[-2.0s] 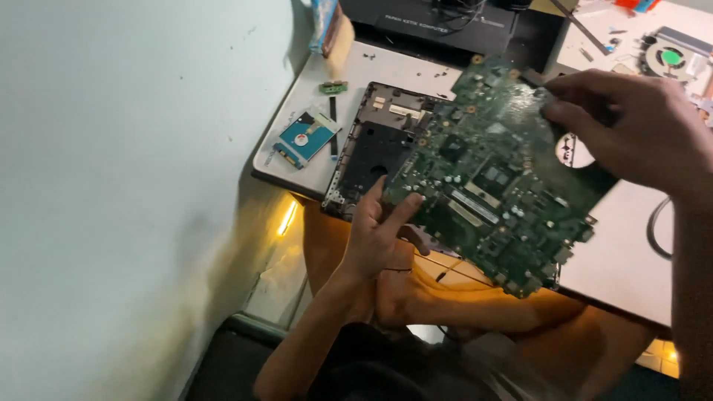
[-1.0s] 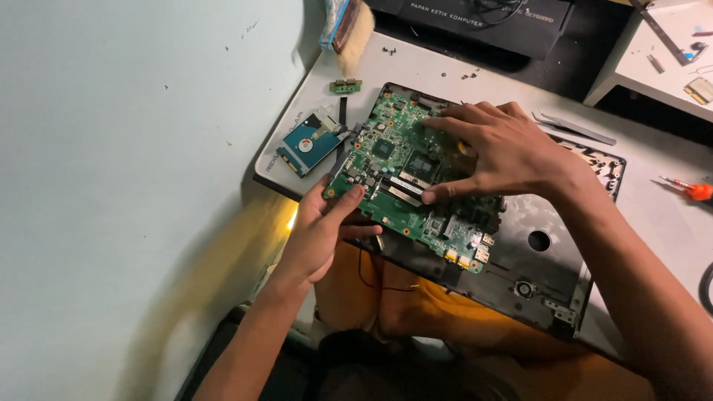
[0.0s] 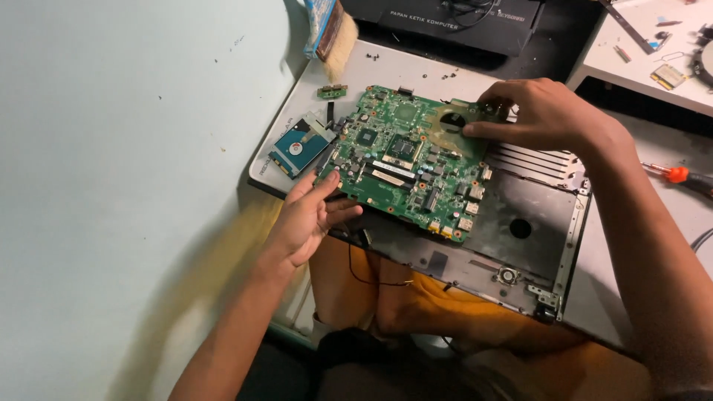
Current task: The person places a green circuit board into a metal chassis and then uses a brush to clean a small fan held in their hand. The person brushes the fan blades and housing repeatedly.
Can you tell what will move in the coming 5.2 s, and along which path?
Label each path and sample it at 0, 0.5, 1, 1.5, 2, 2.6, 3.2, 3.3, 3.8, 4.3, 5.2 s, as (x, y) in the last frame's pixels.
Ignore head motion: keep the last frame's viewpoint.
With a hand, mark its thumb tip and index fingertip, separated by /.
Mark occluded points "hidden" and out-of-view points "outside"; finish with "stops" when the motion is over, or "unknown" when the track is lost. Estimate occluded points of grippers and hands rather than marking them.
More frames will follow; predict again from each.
green motherboard: (407, 159) (406, 166) (407, 164) (405, 166) (405, 138) (405, 135) (391, 205) (393, 202) (400, 138) (390, 162) (400, 164)
left hand: (334, 178)/(310, 174) (335, 186)/(319, 165) (349, 196)/(330, 157) (353, 208)/(329, 160) (338, 203)/(312, 142) (340, 158)/(312, 132) (360, 136)/(384, 134) (353, 138)/(377, 126) (339, 141)/(333, 144) (329, 141)/(295, 133) (345, 142)/(321, 123)
right hand: (466, 138)/(486, 118) (470, 142)/(486, 120) (483, 144)/(487, 116) (484, 134)/(485, 119) (501, 108)/(503, 112) (529, 73)/(521, 94) (471, 152)/(433, 113) (470, 147)/(443, 124) (481, 87)/(475, 69) (482, 105)/(465, 64) (463, 162)/(440, 152)

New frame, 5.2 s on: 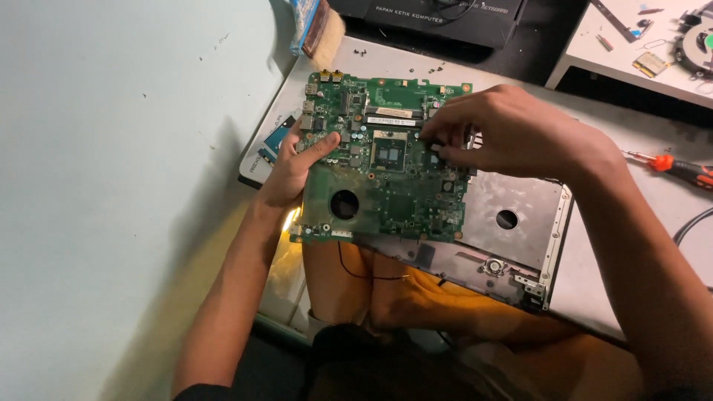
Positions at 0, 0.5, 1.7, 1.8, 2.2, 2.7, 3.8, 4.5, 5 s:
green motherboard: (387, 158) (381, 163) (393, 162) (396, 162) stops
left hand: (332, 137)/(311, 120) (328, 135)/(307, 125) (342, 133)/(338, 114) (345, 131)/(339, 113) (367, 139)/(339, 116) (375, 141)/(339, 115) (423, 133)/(416, 100) (438, 158)/(421, 104) (439, 193)/(432, 130)
right hand: (446, 154)/(424, 144) (441, 149)/(425, 128) (456, 117)/(453, 119) (457, 114)/(453, 116) (461, 109)/(455, 110) (460, 109)/(456, 108) (460, 121)/(472, 114) (498, 128)/(488, 115) (493, 132)/(483, 124)

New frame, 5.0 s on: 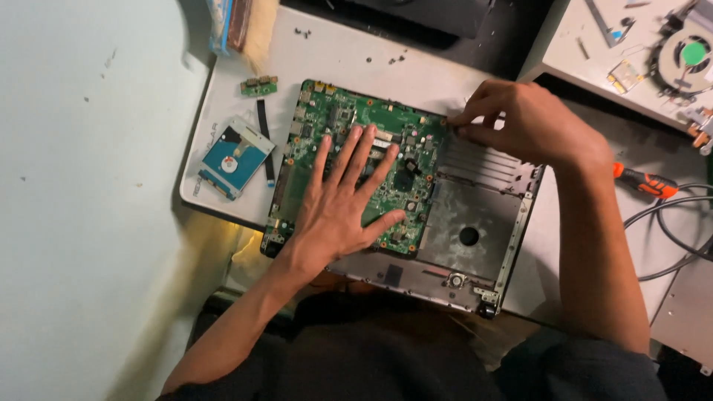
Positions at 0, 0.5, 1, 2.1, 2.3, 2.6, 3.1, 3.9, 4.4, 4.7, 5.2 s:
left hand: (406, 215)/(396, 147) (406, 211)/(398, 147) (374, 194)/(372, 136) (387, 106)/(387, 107) (382, 105)/(384, 106) (382, 106)/(382, 103) (389, 107)/(383, 98) (383, 105)/(393, 101) (377, 104)/(388, 100) (373, 103)/(385, 103) (366, 106)/(381, 96)
right hand: (460, 139)/(449, 126) (441, 142)/(452, 122) (480, 130)/(471, 92) (417, 143)/(415, 113) (423, 143)/(411, 116) (427, 142)/(414, 113) (446, 117)/(432, 90) (411, 112)/(410, 108) (406, 110)/(406, 106) (410, 107)/(410, 103) (515, 178)/(514, 147)

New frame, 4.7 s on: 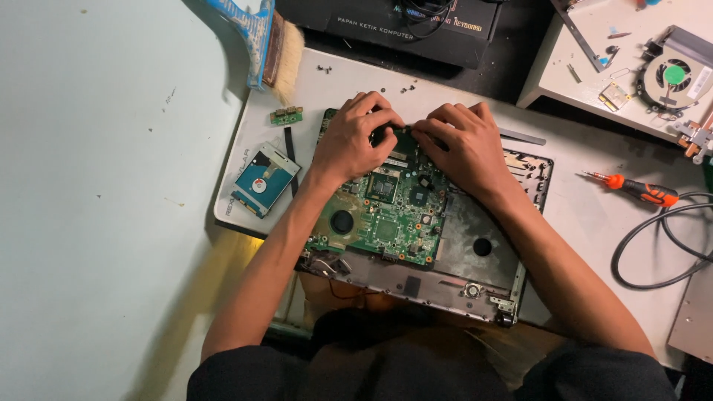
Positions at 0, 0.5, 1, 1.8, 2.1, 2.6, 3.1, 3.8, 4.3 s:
green motherboard: (381, 193) (379, 200) (379, 191) (396, 189) (394, 189) (398, 196) (401, 195) (422, 212) (433, 206)
metal laptop chassis: (422, 217) (422, 217) (417, 218) (436, 217) (433, 215) (435, 220) (439, 220) (461, 234) (472, 235)
orange and black screwdriver: (633, 188) (633, 188) (633, 188) (633, 188) (633, 188) (633, 188) (621, 193) (612, 181) (616, 190)
left hand: (388, 129)/(398, 129) (383, 130)/(396, 122) (411, 227)/(416, 195) (430, 221)/(439, 177) (436, 193)/(446, 175) (380, 231)/(380, 182) (382, 233)/(384, 185) (410, 254)/(412, 213) (383, 216)/(406, 198)
right hand: (421, 131)/(421, 127) (520, 189)/(517, 161) (502, 263)/(507, 246) (528, 258)/(529, 245) (528, 260)/(531, 247) (536, 246)/(541, 228) (617, 189)/(617, 184) (620, 182)/(619, 167) (614, 195)/(614, 184)

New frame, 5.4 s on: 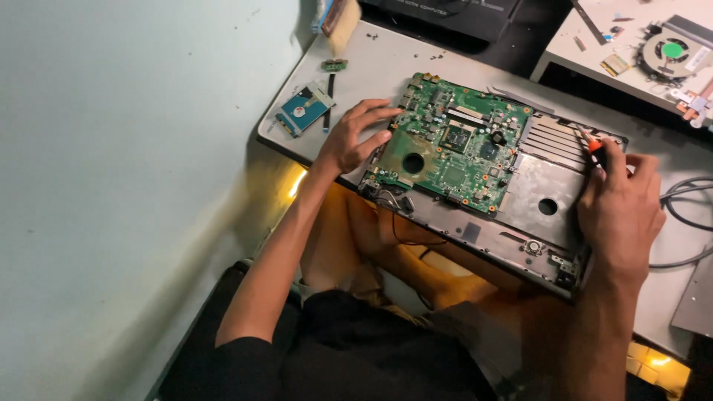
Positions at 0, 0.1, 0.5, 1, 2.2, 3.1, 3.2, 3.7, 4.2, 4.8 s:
orange and black screwdriver: (599, 153) (599, 153) (600, 151) (569, 156) (578, 170) (600, 165) (606, 166) (653, 175) (613, 179) (634, 184)
left hand: (387, 133)/(400, 113) (387, 136)/(397, 112) (392, 145)/(400, 113) (390, 141)/(392, 112) (392, 144)/(399, 131) (396, 139)/(394, 153) (404, 147)/(404, 148) (410, 183)/(410, 159) (389, 108)/(390, 102) (395, 120)/(395, 110)
right hand: (596, 174)/(604, 143) (595, 174)/(603, 144) (598, 175)/(609, 144) (577, 171)/(577, 148) (576, 174)/(583, 158) (597, 169)/(599, 151) (602, 170)/(604, 153) (645, 175)/(659, 168) (606, 177)/(618, 162) (623, 181)/(637, 167)

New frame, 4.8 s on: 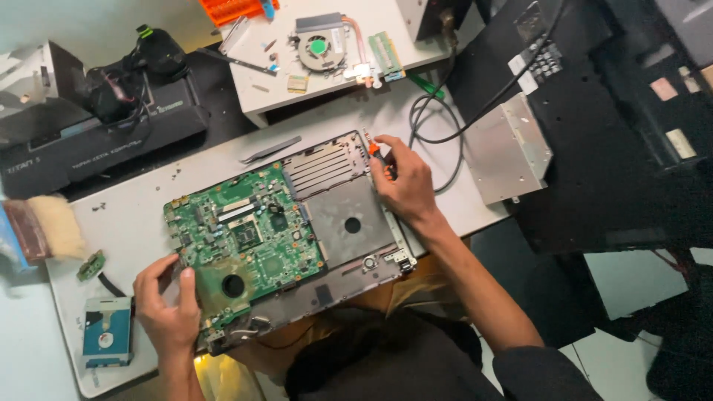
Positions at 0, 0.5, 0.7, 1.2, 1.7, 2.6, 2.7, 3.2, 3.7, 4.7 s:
cooling fan with copper heat pipe: (321, 47) (321, 47) (321, 47) (321, 47) (328, 44) (278, 160) (215, 191) (189, 186) (175, 187) (155, 159)
blue-handled paintbrush: (18, 234) (18, 234) (18, 234) (18, 234) (18, 234) (18, 234) (18, 234) (18, 234) (21, 175) (205, 145)
left hand: (182, 268)/(174, 258) (179, 271)/(182, 270) (173, 278)/(185, 299) (199, 315)/(203, 311) (232, 304)/(224, 300) (206, 248)/(191, 215) (191, 219)/(175, 166) (141, 159)/(162, 146) (101, 177)/(132, 145) (104, 179)/(137, 126)
right hand: (372, 162)/(372, 142) (376, 153)/(381, 134) (378, 154)/(384, 135) (350, 107)/(351, 76) (314, 79)/(310, 15) (291, 125)/(247, 136) (216, 150)/(196, 173) outside (22, 220)/outside (196, 168)/(185, 146)

